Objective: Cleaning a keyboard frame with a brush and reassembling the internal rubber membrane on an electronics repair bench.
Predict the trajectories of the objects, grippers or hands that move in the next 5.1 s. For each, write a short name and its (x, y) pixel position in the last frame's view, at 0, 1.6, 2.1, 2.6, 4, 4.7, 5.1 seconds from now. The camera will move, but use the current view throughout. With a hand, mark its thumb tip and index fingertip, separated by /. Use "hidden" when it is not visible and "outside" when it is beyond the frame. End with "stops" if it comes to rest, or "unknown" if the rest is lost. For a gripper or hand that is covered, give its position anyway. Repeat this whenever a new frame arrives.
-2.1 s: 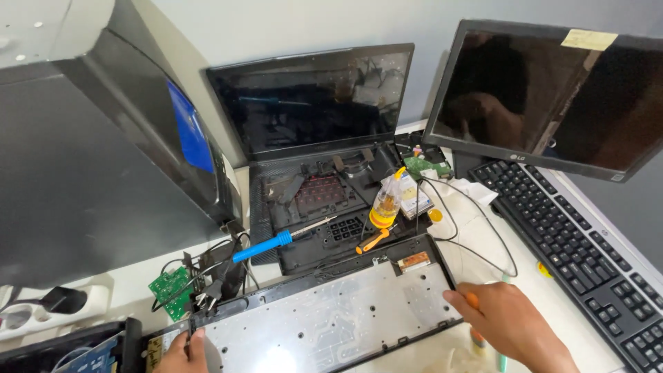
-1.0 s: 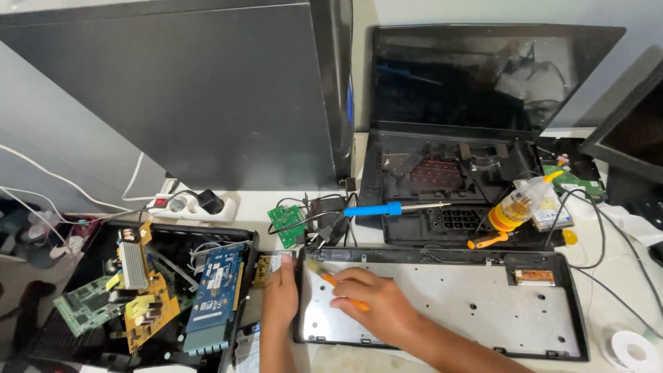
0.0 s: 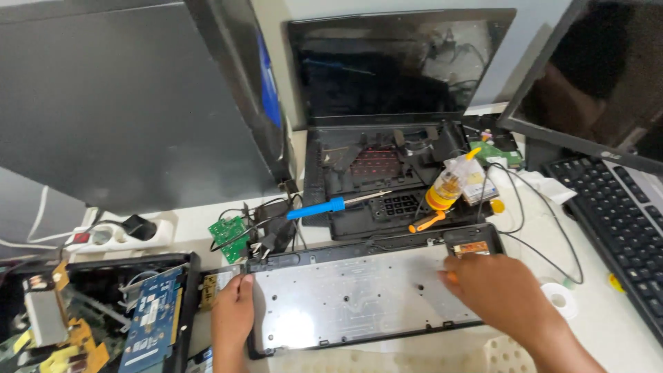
orange-handled brush: (451, 277) (510, 279) (504, 283) (501, 282) (415, 289) (417, 250) (455, 229)
right hand: (444, 279)/(453, 281) (494, 279)/(497, 281) (486, 287)/(492, 290) (497, 300)/(498, 294) (420, 318)/(419, 316) (411, 256)/(411, 253) (451, 222)/(454, 235)

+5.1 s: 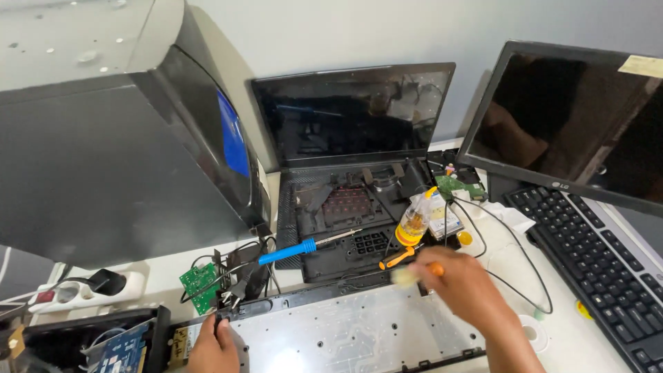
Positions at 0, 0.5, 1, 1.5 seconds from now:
orange-handled brush: (420, 273) (460, 282) (493, 286) (474, 297)
right hand: (414, 266)/(420, 277) (464, 276)/(460, 281) (500, 289)/(491, 289) (496, 285)/(476, 295)

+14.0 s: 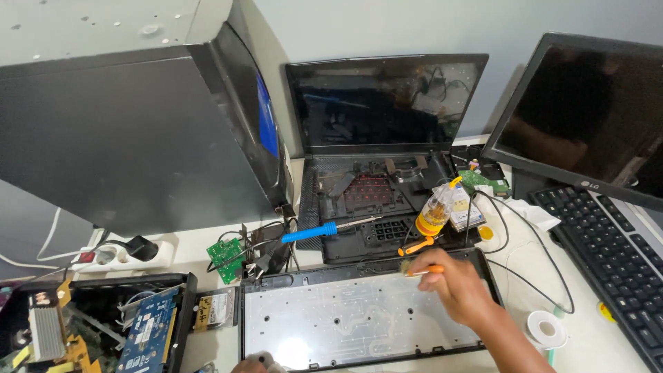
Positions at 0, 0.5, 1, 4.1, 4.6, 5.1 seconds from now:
orange-handled brush: (423, 269) (446, 270) (338, 278) (501, 324) (537, 289) (472, 322)
right hand: (436, 275)/(417, 272) (449, 285)/(442, 268) (343, 287)/(334, 272) (491, 293)/(491, 303) (554, 295)/(539, 285) (472, 337)/(473, 331)

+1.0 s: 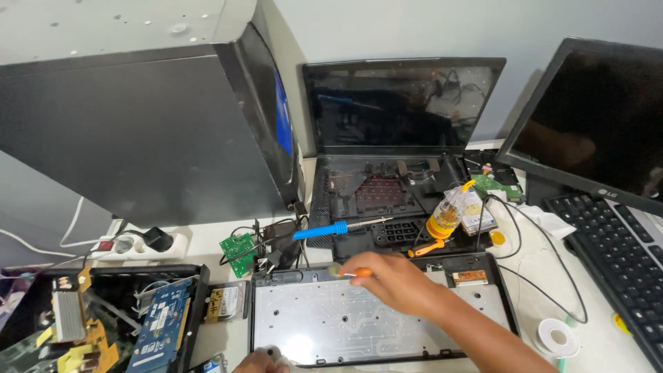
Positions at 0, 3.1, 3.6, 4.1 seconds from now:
orange-handled brush: (350, 273) (511, 325) (549, 291) (481, 323)
right hand: (355, 281)/(347, 267) (502, 294)/(502, 304) (567, 297)/(552, 286) (481, 337)/(483, 332)

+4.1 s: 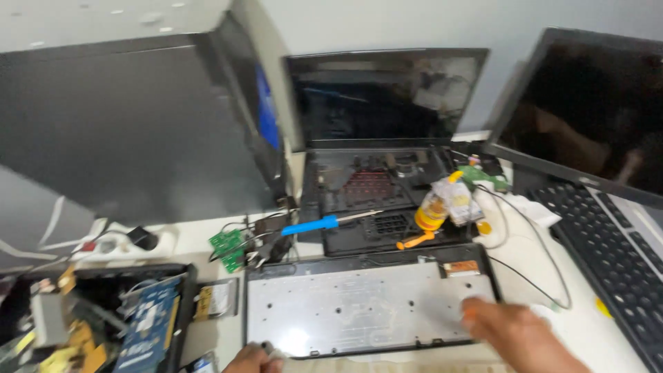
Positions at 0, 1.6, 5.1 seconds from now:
orange-handled brush: (470, 313) (356, 342) (300, 330)
left hand: (280, 356)/(269, 360) (281, 366)/outside unknown
right hand: (470, 327)/(472, 321) (369, 350)/(363, 342) (307, 354)/(304, 338)

